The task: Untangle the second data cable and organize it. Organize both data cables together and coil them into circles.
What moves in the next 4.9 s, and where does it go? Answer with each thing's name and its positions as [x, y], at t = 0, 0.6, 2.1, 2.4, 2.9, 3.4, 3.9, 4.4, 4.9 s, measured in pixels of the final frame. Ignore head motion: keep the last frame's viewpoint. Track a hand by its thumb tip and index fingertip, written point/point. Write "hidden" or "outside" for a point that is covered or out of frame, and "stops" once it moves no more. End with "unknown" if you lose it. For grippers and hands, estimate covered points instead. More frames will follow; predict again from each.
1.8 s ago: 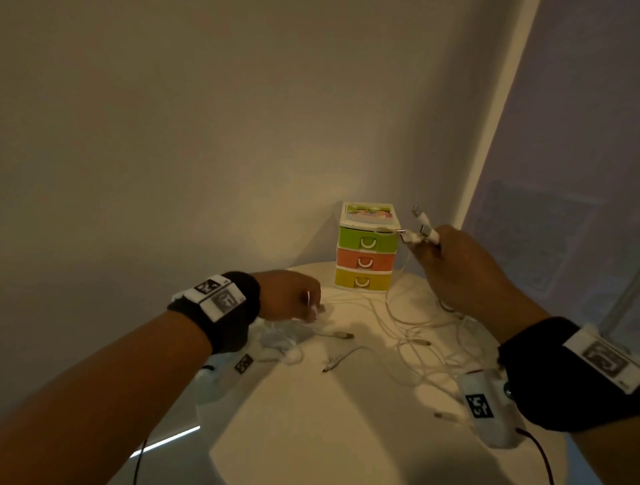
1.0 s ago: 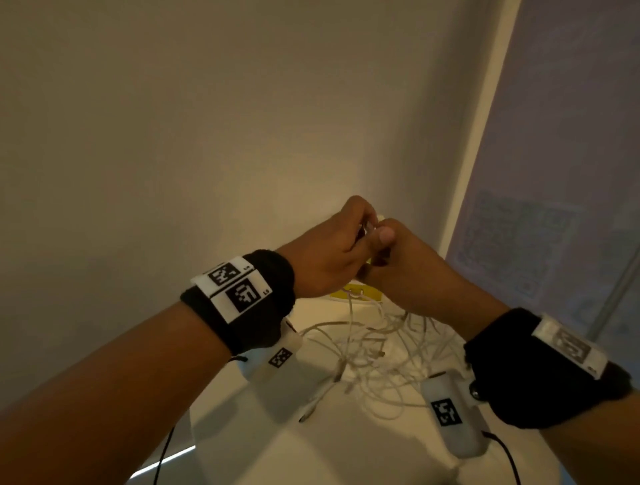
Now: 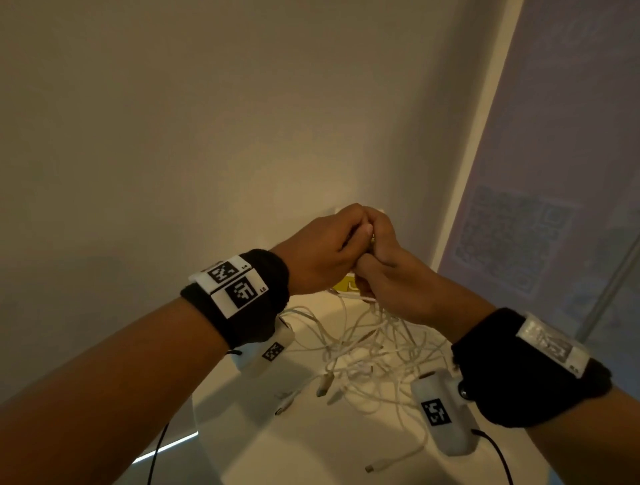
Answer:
bunch of white data cables: [375, 338] [377, 332] [391, 326] [394, 328] [404, 325] [407, 316] [389, 323] [383, 330] [378, 328]
left hand: [370, 225]/[370, 241] [352, 221]/[365, 217] [338, 250]/[336, 263] [324, 260]/[319, 274] [375, 296]/[378, 287] [384, 379]/[388, 373] [368, 247]/[372, 231] [374, 223]/[355, 209] [360, 228]/[385, 195]
right hand: [352, 253]/[346, 214] [373, 199]/[372, 218] [379, 249]/[392, 251] [441, 189]/[469, 206] [424, 227]/[429, 231] [434, 230]/[438, 235] [391, 230]/[396, 222] [361, 228]/[357, 232] [363, 238]/[358, 227]

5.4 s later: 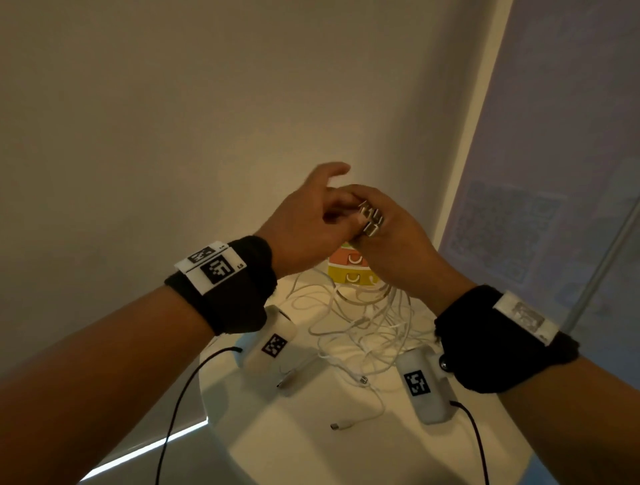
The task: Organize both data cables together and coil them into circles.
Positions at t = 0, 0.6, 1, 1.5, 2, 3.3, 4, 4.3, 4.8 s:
bunch of white data cables: [368, 318] [351, 319] [324, 319] [363, 245] [373, 239] [421, 219] [393, 207] [370, 191] [320, 299]
left hand: [358, 214]/[352, 166] [398, 262]/[397, 272] [372, 251]/[362, 270] [354, 233]/[342, 251] [369, 229]/[356, 246] [391, 262]/[398, 233] [378, 216]/[370, 245] [335, 183]/[324, 216] [387, 233]/[376, 249]
right hand: [342, 231]/[340, 192] [376, 166]/[383, 197] [437, 173]/[430, 202] [398, 250]/[379, 231] [365, 234]/[364, 264] [404, 199]/[376, 214] [404, 185]/[402, 222] [386, 226]/[376, 237] [378, 243]/[367, 255]

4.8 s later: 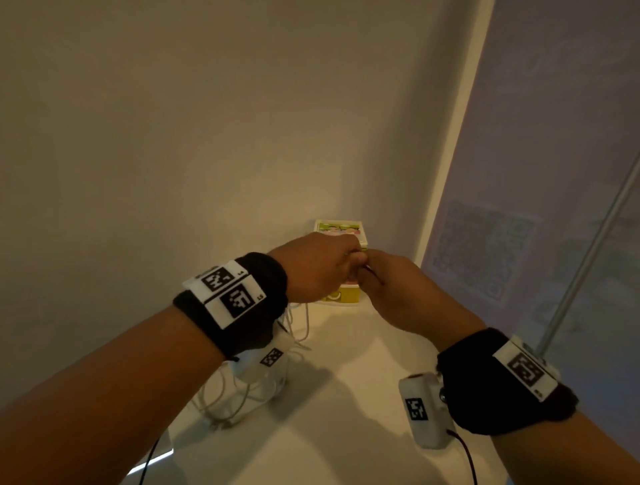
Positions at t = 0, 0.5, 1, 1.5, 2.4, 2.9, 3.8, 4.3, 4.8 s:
bunch of white data cables: [296, 320] [373, 235] [390, 238] [397, 243] [397, 244] [362, 290] [384, 259] [380, 278] [400, 274]
left hand: [363, 253]/[353, 268] [354, 242]/[359, 258] [369, 256]/[382, 274] [363, 272]/[358, 279] [364, 312]/[335, 334] [362, 286]/[360, 311] [368, 279]/[373, 276] [371, 288]/[365, 290] [348, 298]/[347, 309]
right hand: [355, 263]/[345, 275] [374, 240]/[375, 262] [372, 224]/[359, 235] [385, 228]/[376, 241] [372, 236]/[379, 247] [345, 311]/[348, 282] [359, 239]/[343, 244] [394, 238]/[381, 251] [427, 221]/[421, 240]

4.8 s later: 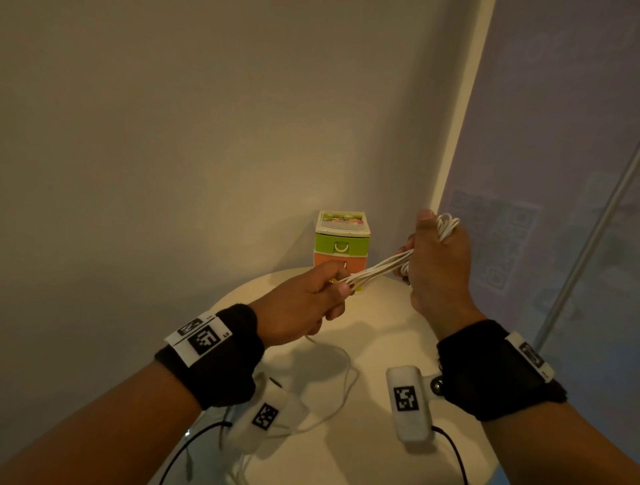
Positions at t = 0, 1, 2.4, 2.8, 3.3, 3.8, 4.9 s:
bunch of white data cables: [400, 260] [422, 226] [360, 286] [377, 276] [411, 248] [434, 244] [405, 230]
left hand: [350, 283]/[350, 293] [372, 298]/[363, 299] [363, 304]/[374, 299] [359, 275]/[352, 274] [347, 251]/[354, 267] [331, 278]/[318, 304] [371, 220]/[385, 232]
right hand: [427, 209]/[421, 227] [391, 211]/[395, 230] [340, 318]/[336, 276] [356, 280]/[363, 286] [389, 250]/[398, 272] [415, 249]/[425, 268] [384, 226]/[387, 243]

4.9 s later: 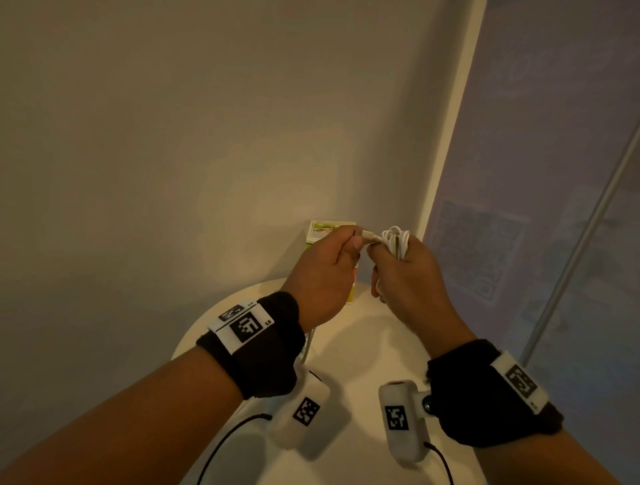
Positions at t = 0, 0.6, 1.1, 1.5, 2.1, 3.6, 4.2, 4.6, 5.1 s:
bunch of white data cables: [394, 242] [387, 237] [392, 253] [403, 261] [421, 257] [419, 273] [391, 263] [399, 263] [421, 262]
left hand: [361, 233]/[375, 245] [359, 237]/[366, 212] [382, 251]/[380, 246] [374, 278]/[394, 262] [375, 288]/[380, 274] [349, 268]/[353, 277] [365, 257]/[379, 253] [375, 268]/[389, 275] [357, 298]/[347, 309]
right hand: [374, 239]/[376, 255] [378, 228]/[365, 257] [370, 224]/[341, 245] [377, 240]/[357, 240] [401, 249]/[399, 253] [394, 266]/[399, 274] [376, 247]/[361, 252] [375, 246]/[366, 248] [401, 244]/[402, 254]

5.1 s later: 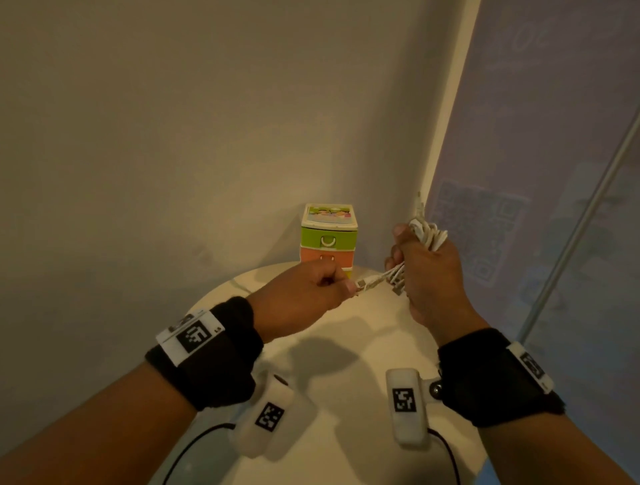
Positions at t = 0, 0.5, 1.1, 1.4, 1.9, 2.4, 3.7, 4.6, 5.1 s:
bunch of white data cables: [420, 243] [397, 248] [404, 251] [366, 269] [355, 278] [388, 253] [391, 257] [370, 254] [377, 245]
left hand: [355, 281]/[344, 293] [364, 264]/[360, 259] [366, 271]/[366, 276] [369, 275]/[370, 275] [372, 291]/[365, 268] [367, 265]/[366, 253] [336, 285]/[345, 284] [338, 257]/[347, 253] [335, 260]/[353, 248]
right hand: [399, 225]/[400, 235] [367, 238]/[378, 249] [375, 237]/[383, 250] [331, 304]/[346, 257] [330, 296]/[336, 273] [364, 243]/[359, 250] [382, 227]/[378, 236] [344, 229]/[339, 227] [357, 229]/[350, 226]

